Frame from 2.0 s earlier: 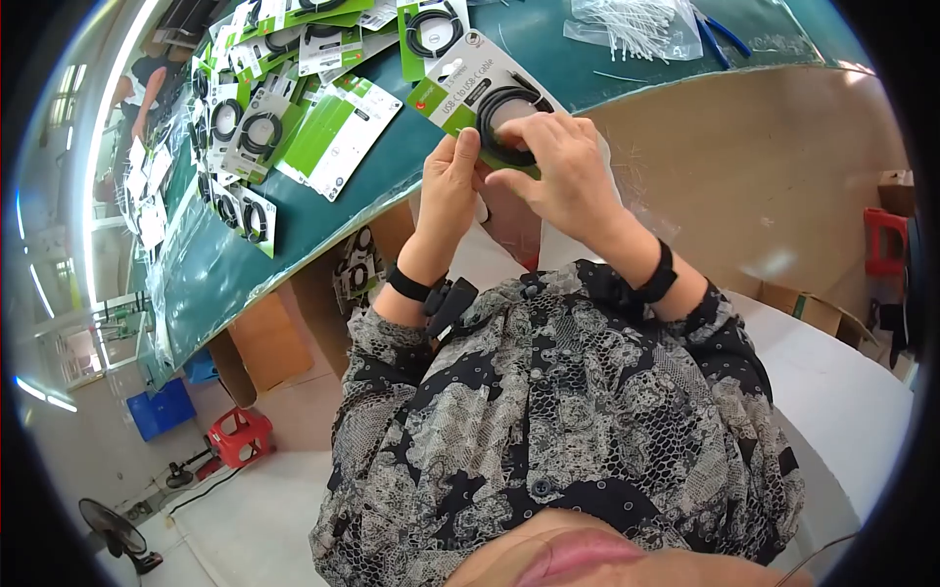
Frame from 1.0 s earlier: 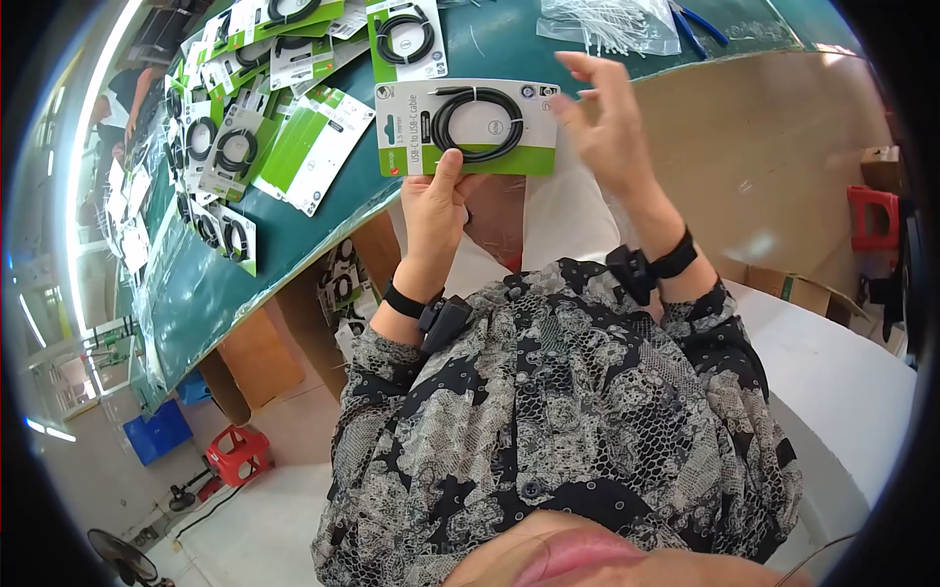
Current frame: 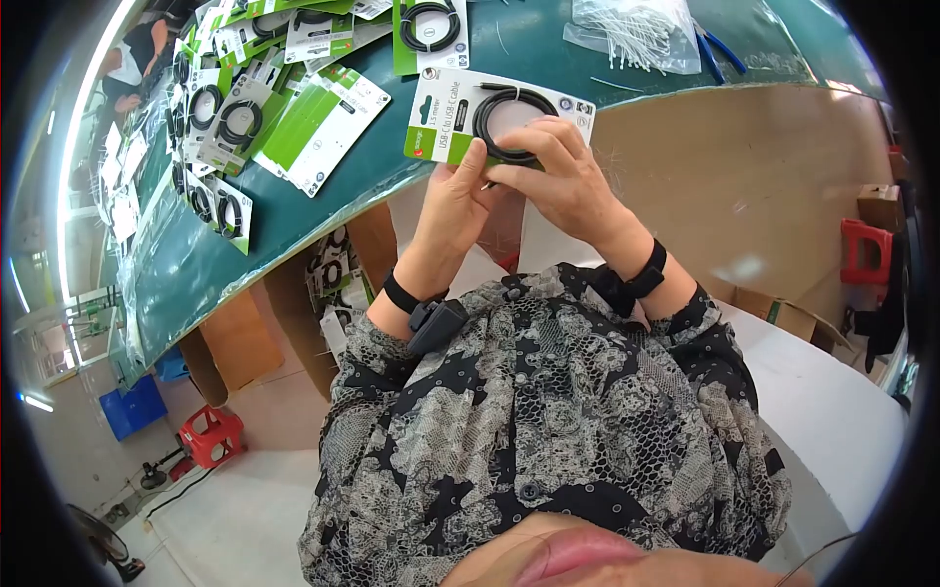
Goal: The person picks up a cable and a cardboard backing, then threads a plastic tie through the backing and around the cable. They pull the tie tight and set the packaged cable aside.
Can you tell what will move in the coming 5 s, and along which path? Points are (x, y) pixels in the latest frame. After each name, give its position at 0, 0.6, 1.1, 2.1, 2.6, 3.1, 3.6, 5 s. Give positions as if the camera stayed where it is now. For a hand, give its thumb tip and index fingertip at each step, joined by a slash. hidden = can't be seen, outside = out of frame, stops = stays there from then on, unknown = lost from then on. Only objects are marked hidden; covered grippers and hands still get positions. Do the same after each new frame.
green and white cardboard backing: (498, 120) (483, 121) (469, 112) (473, 126) (487, 121) (474, 114) (486, 124) (494, 141)
coiled black USB cable: (515, 123) (487, 132) (479, 113) (488, 128) (495, 125) (483, 123) (489, 120) (503, 136)
left hand: (464, 142)/(485, 133) (452, 146)/(480, 135) (449, 135)/(472, 122) (471, 157)/(480, 147) (486, 155)/(496, 148) (451, 140)/(472, 128) (472, 159)/(490, 140) (501, 175)/(499, 149)
right hand: (518, 180)/(495, 167) (506, 211)/(503, 206) (504, 202)/(495, 201) (493, 155)/(496, 147) (486, 143)/(483, 129) (519, 153)/(494, 129) (533, 145)/(516, 126) (502, 128)/(492, 120)

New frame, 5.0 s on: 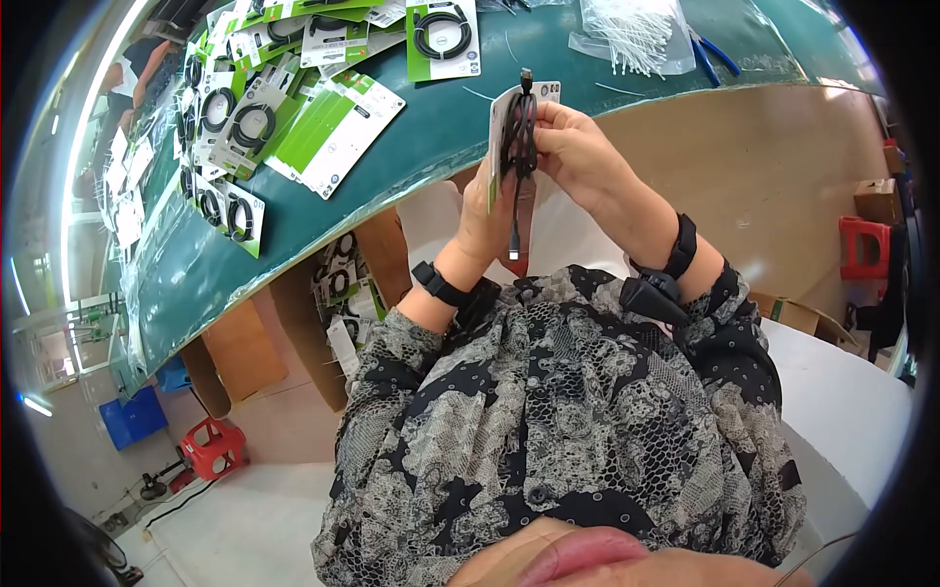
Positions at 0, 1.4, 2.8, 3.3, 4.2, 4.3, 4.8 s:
green and white cardboard backing: (511, 139) (537, 189) (524, 132) (538, 150) (503, 110) (508, 97) (512, 64)
coiled black USB cable: (520, 135) (539, 196) (539, 137) (555, 149) (510, 107) (510, 94) (499, 66)
white plastic zip tie: hidden hidden hidden hidden hidden (622, 51) (537, 106)
left hand: (517, 173)/(515, 149) (521, 281)/(550, 205) (520, 162)/(529, 153) (526, 171)/(532, 160) (472, 134)/(477, 122) (471, 122)/(479, 114) (464, 94)/(487, 98)
right hand: (520, 126)/(511, 119) (577, 253)/(571, 228) (550, 171)/(541, 154) (564, 186)/(556, 167) (623, 31)/(622, 28) (625, 33)/(623, 28) (561, 110)/(561, 106)

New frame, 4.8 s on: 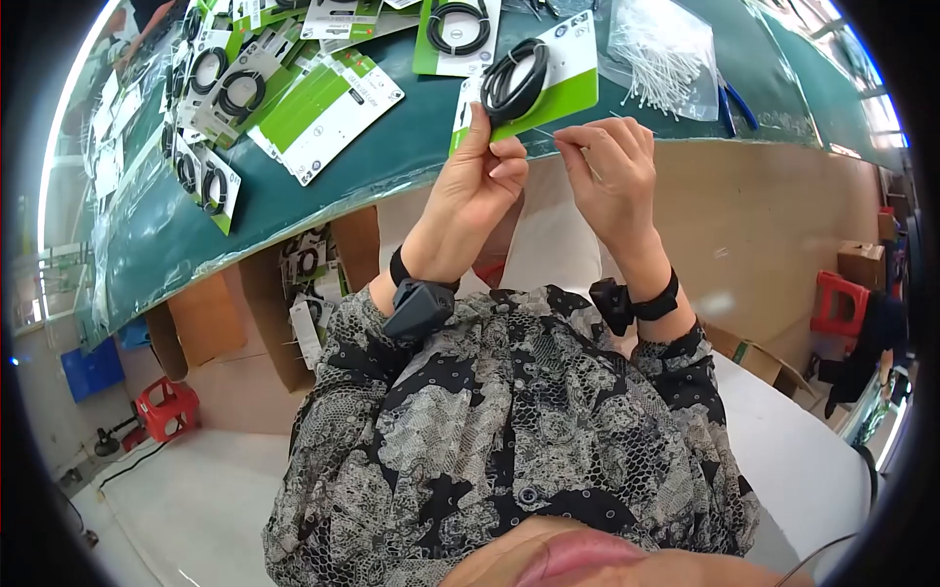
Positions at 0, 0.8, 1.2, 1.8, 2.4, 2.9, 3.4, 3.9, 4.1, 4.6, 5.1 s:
green and white cardboard backing: (529, 81) (534, 93) (499, 89) (495, 84) (488, 93) (547, 213) (556, 227) (544, 224) (543, 204) (507, 116) (498, 113)
coiled black USB cable: (514, 81) (525, 90) (505, 84) (513, 90) (518, 94) hidden hidden hidden (592, 215) (539, 119) (534, 120)
white plastic zip tie: (546, 135) (511, 140) (496, 143) (517, 165) (525, 160) (604, 146) (608, 140) (591, 126) (584, 118) (527, 193) (520, 185)
left hand: (469, 104)/(493, 112) (486, 118)/(514, 119) (469, 117)/(485, 107) (466, 131)/(476, 101) (481, 142)/(470, 113) (500, 189)/(514, 161) (502, 197)/(521, 169) (520, 222)/(519, 177) (514, 206)/(508, 172) (484, 156)/(482, 144) (481, 163)/(478, 152)
right hand: (570, 143)/(572, 140) (545, 136)/(548, 119) (597, 127)/(602, 106) (541, 171)/(531, 170) (544, 163)/(541, 159) (527, 207)/(518, 166) (515, 241)/(503, 192) (531, 254)/(523, 230) (547, 227)/(539, 208) (560, 172)/(562, 160) (546, 174)/(548, 160)

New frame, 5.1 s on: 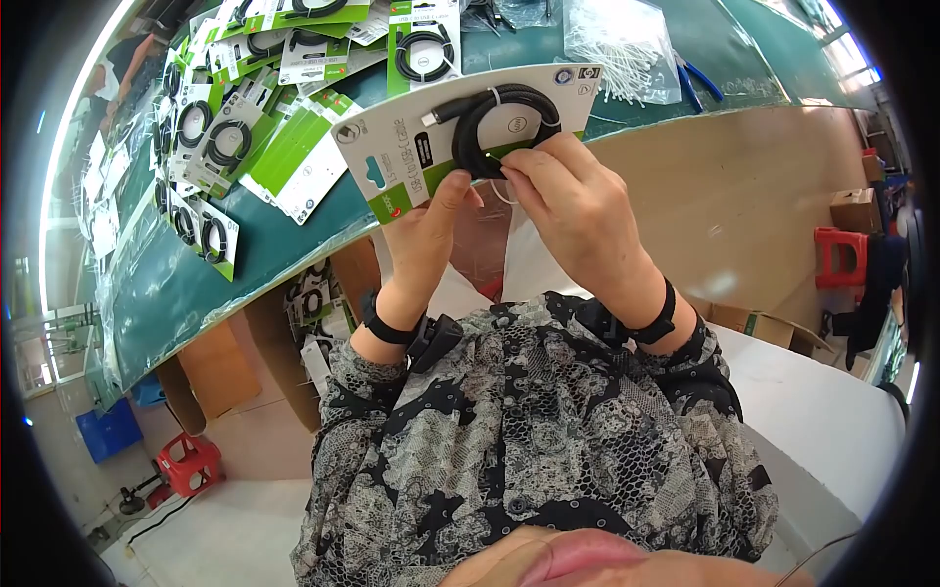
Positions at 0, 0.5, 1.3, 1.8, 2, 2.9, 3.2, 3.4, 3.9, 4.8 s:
green and white cardboard backing: (470, 129) (526, 205) (492, 160) (487, 153) (480, 147) (471, 143) (457, 152) (456, 155) (463, 164) (456, 164)
coiled black USB cable: (504, 131) (503, 141) (502, 158) (506, 153) (503, 152) (492, 138) (475, 145) (473, 148) (477, 163) (467, 164)
white plastic zip tie: (499, 191) (481, 115) (484, 215) (488, 202) (490, 190) (491, 175) (473, 183) (472, 183) (466, 198) (455, 196)
left hand: (462, 177)/(457, 168) (490, 212)/(478, 185) (446, 190)/(461, 169) (450, 186)/(459, 162) (443, 186)/(449, 156) (474, 192)/(485, 188) (449, 184)/(462, 183) (439, 180)/(456, 182) (429, 190)/(451, 187) (422, 196)/(437, 180)
right hand: (521, 177)/(520, 163) (519, 187)/(526, 170) (526, 165)/(523, 130) (509, 183)/(502, 152) (507, 178)/(504, 146) (506, 173)/(499, 172) (488, 193)/(481, 188) (487, 206)/(480, 185) (463, 200)/(457, 168) (465, 196)/(459, 168)

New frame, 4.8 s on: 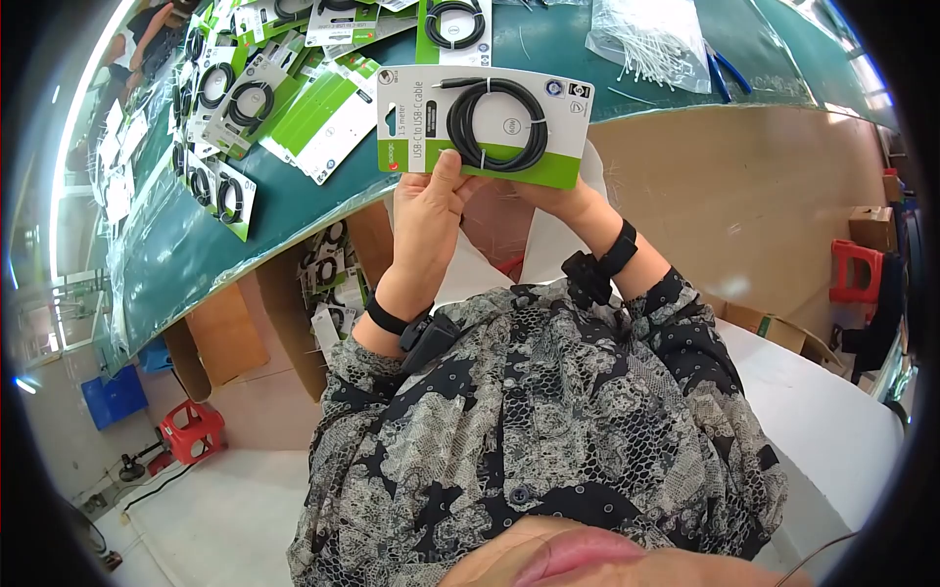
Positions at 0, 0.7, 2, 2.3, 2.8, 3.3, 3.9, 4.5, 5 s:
green and white cardboard backing: (485, 123) (464, 103) (437, 81) (446, 69) (458, 70) (464, 77) (504, 78) (504, 79) (496, 69)
coiled black USB cable: (496, 125) (472, 104) (455, 91) (461, 79) (478, 85) (475, 87) (513, 94) (512, 92) (489, 64)
white plastic zip tie: (482, 158) (456, 134) (425, 109) (428, 86) (440, 90) (440, 93) (476, 94) (476, 93) (480, 80)
white plastic zip tie: hidden hidden hidden hidden hidden hidden (626, 68) (596, 21) (539, 116)
left hand: (448, 153)/(464, 139) (418, 126)/(438, 112) (402, 85)/(417, 75) (409, 83)/(422, 76) (463, 111)/(472, 99) (464, 116)/(468, 103) (502, 118)/(505, 102) (501, 114)/(504, 101) (473, 94)/(491, 90)
right hand: (491, 160)/(487, 129) (510, 123)/(517, 81) (480, 42)/(490, 24) (482, 65)/(477, 72) (497, 93)/(507, 83) (538, 78)/(538, 71) (631, 53)/(634, 52) (599, 17)/(601, 16) (556, 119)/(558, 116)

